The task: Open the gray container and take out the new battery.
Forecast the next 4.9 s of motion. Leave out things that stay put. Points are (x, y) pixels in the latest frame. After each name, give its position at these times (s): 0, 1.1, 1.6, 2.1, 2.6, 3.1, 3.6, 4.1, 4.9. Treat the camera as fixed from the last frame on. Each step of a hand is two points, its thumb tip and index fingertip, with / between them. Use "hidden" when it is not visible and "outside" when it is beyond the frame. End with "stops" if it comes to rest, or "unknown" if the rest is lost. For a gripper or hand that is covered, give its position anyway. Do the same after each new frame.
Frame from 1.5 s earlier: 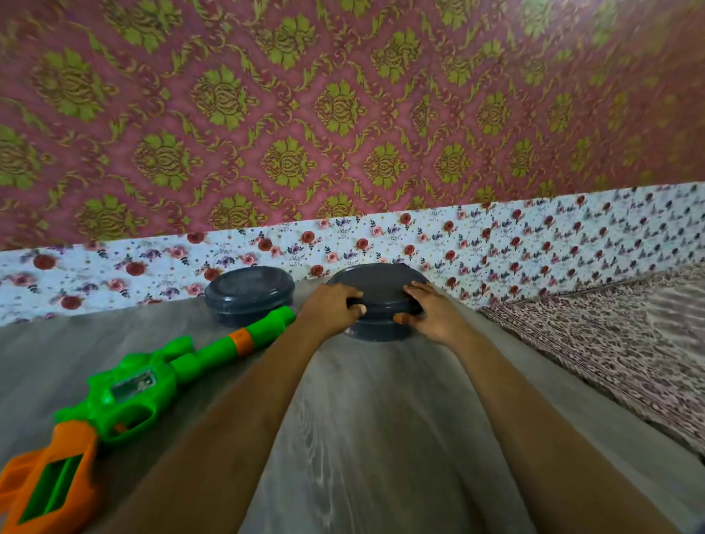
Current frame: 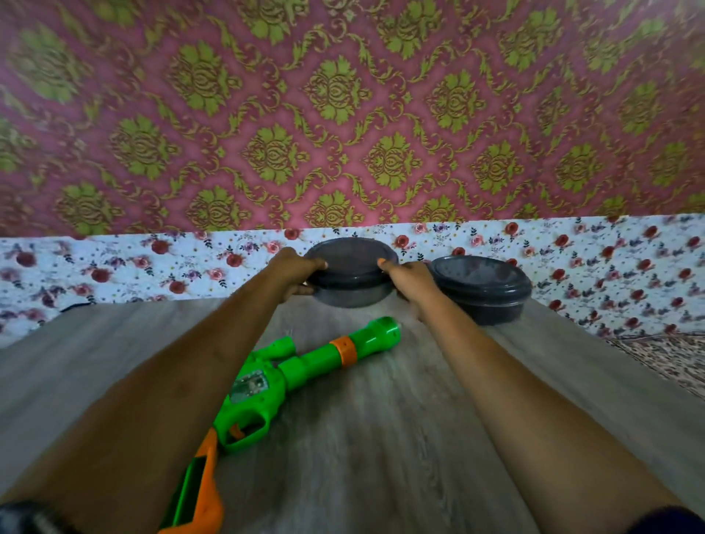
translucent gray container base: (350, 292) outside outside outside outside outside outside (590, 528) (590, 528)
dark gray round lid: (350, 260) (643, 525) (647, 511) (680, 523) (513, 339) (478, 360) (494, 367) stops
blue AA battery: hidden hidden hidden hidden (532, 526) (532, 526) (532, 526) (543, 494) (561, 440)
blue AA battery: hidden hidden hidden hidden outside outside hidden hidden (649, 489)
left hand: (328, 265)/(314, 264) outside/(573, 474) outside outside (523, 354)/(496, 333) (459, 373)/(447, 358) (551, 488)/(543, 441) outside/(535, 473) (590, 488)/(585, 436)
right hand: (375, 258)/(389, 275) outside outside outside outside outside outside (681, 523)/(653, 486) (644, 470)/(613, 457)

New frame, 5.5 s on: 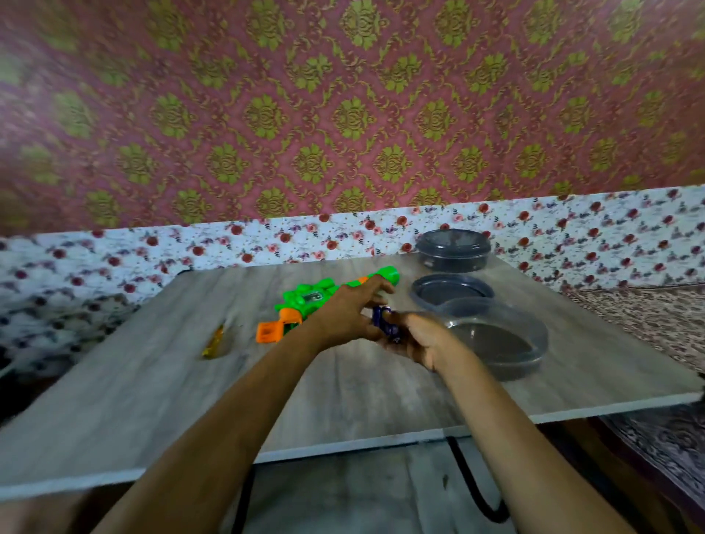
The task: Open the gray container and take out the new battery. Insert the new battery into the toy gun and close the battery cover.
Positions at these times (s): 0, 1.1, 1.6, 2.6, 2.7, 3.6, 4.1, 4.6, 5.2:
green and orange toy gun: (313, 298) (313, 298) (313, 298) (319, 296) (323, 288) (315, 279) (318, 278) (312, 281) (312, 279)
blue AA battery: (378, 316) (306, 303) (309, 301) (320, 310) (321, 308) (308, 296) (309, 303) (304, 310) (299, 318)
blue AA battery: (391, 330) (333, 299) (327, 307) (336, 314) (337, 313) (328, 301) (323, 307) (309, 330) (331, 316)
left hand: (387, 335)/(391, 292) (299, 302)/(292, 290) (304, 303)/(305, 301) (303, 319)/(288, 330) (303, 312)/(290, 312) (288, 289)/(296, 296) (286, 291)/(293, 292) (279, 295)/(289, 298) (282, 291)/(288, 295)
right hand: (380, 317)/(376, 316) (315, 298)/(312, 294) (305, 308)/(306, 308) (319, 314)/(317, 298) (318, 312)/(319, 297) (305, 301)/(309, 287) (301, 306)/(304, 299) (301, 327)/(296, 316) (337, 307)/(317, 305)

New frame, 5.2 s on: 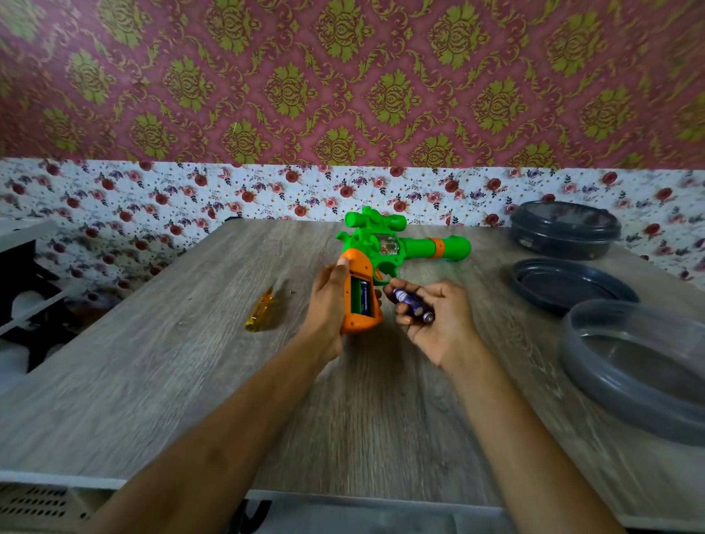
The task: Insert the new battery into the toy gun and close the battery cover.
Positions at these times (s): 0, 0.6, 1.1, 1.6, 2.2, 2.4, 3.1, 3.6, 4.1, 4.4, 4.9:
blue AA battery: (409, 301) (396, 275) (359, 288) (355, 305) (358, 300) (359, 298) (363, 292) hidden hidden hidden (365, 297)
blue AA battery: (420, 313) (404, 301) (384, 299) (382, 312) (386, 289) (385, 274) (389, 260) (367, 288) (363, 297) (361, 291) (357, 297)
left hand: (346, 259)/(353, 265) (344, 260)/(348, 261) (344, 262)/(353, 269) (336, 264)/(346, 273) (353, 272)/(369, 279) (350, 270)/(371, 280) (345, 265)/(368, 272) (338, 266)/(361, 274) (341, 265)/(362, 276) (341, 270)/(366, 285) (347, 270)/(354, 280)
right hand: (418, 290)/(391, 284) (390, 280)/(391, 259) (358, 297)/(360, 292) (355, 311)/(351, 286) (370, 287)/(367, 280) (358, 273)/(377, 260) (383, 268)/(381, 245) (365, 282)/(353, 268) (360, 296)/(348, 289) (354, 301)/(354, 294) (358, 313)/(396, 283)

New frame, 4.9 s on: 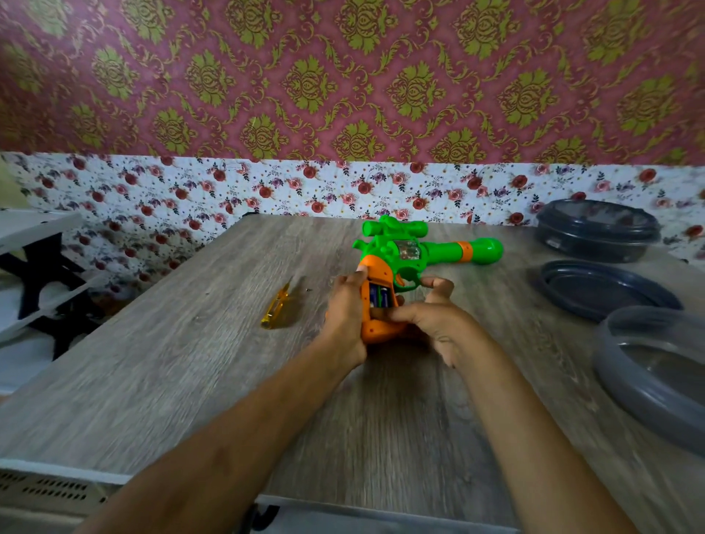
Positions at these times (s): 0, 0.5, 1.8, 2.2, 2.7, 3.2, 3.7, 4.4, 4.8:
green and orange toy gun: (405, 252) (420, 250) (429, 254) (418, 243) (419, 240) (419, 233) (432, 233) (427, 236) (421, 229)
orange battery cover: hidden hidden (349, 267) (359, 269) (369, 279) (379, 309) (373, 284) (387, 296) (392, 300)
blue AA battery: (390, 297) (403, 307) (408, 298) (399, 305) (398, 305) (403, 303) (405, 296) (404, 300) hidden
blue AA battery: (382, 296) (397, 306) (401, 296) (392, 305) (392, 305) (395, 300) (398, 296) hidden hidden
blue AA battery: (373, 296) (391, 306) (393, 295) (385, 304) (385, 305) (388, 300) (391, 295) hidden hidden
left hand: (364, 268)/(370, 278) (380, 261)/(382, 274) (345, 259)/(345, 246) (356, 265)/(355, 247) (358, 265)/(349, 266) (373, 302)/(375, 294) (370, 285)/(368, 259) (378, 295)/(374, 278) (385, 298)/(370, 284)
right hand: (374, 313)/(415, 283) (395, 276)/(387, 280) (397, 282)/(393, 281) (391, 290)/(387, 278) (391, 288)/(392, 273) (394, 286)/(394, 264) (398, 282)/(401, 264) (398, 287)/(397, 268) (397, 286)/(392, 261)

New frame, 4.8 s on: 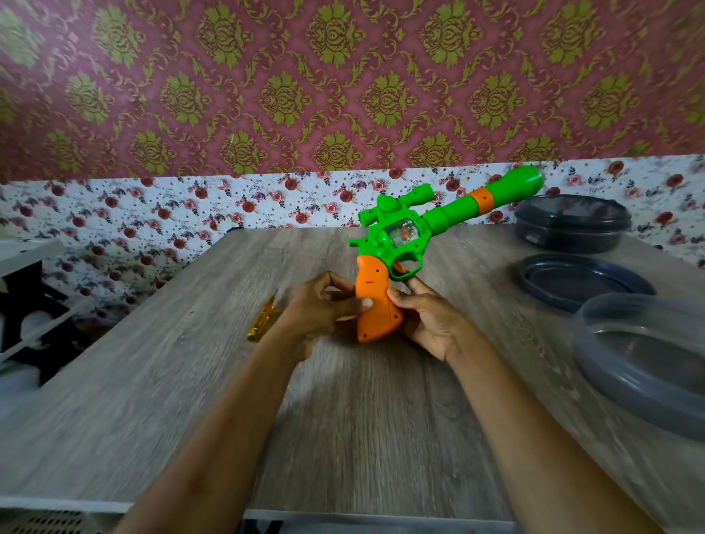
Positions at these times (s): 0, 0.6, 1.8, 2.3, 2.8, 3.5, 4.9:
green and orange toy gun: (401, 233) (398, 234) (406, 223) (410, 229) (410, 226) (408, 239) (412, 243)
left hand: (370, 303)/(354, 290) (373, 308)/(370, 285) (291, 303)/(301, 308) (289, 303)/(297, 303) (298, 306)/(305, 307) (361, 295)/(342, 277) (354, 290)/(361, 288)
right hand: (380, 291)/(375, 266) (374, 303)/(368, 288) (377, 287)/(375, 274) (378, 291)/(378, 277) (379, 288)/(380, 275) (377, 294)/(379, 283) (377, 293)/(377, 288)

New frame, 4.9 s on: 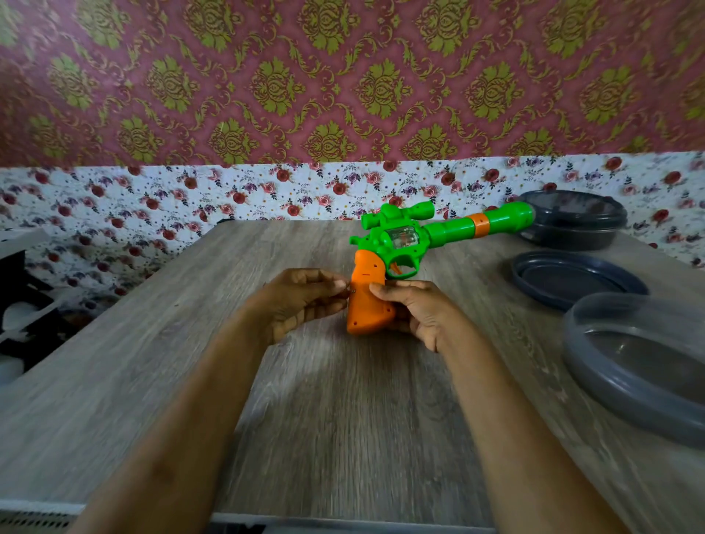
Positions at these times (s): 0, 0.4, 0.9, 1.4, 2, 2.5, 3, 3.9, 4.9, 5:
green and orange toy gun: (402, 238) (393, 239) (401, 244) (401, 237) (416, 231) stops
yellow screwdriver: hidden hidden (254, 304) (313, 249) (345, 257) (351, 260) (349, 254) (348, 265) (350, 255) (348, 248)
tiny screw: (348, 286) (351, 289) (354, 293) (357, 296) (364, 291) stops
left hand: (341, 286)/(348, 284) (345, 269)/(341, 278) (248, 328)/(240, 310) (303, 223)/(296, 206) (346, 237)/(338, 211) (352, 243)/(346, 219) (343, 237)/(351, 200) (357, 240)/(351, 226) (350, 237)/(351, 216) (340, 235)/(345, 211)
right hand: (365, 289)/(365, 284) (359, 292)/(359, 289) (366, 292)/(368, 288) (367, 294)/(368, 285) (382, 289)/(379, 278) stops

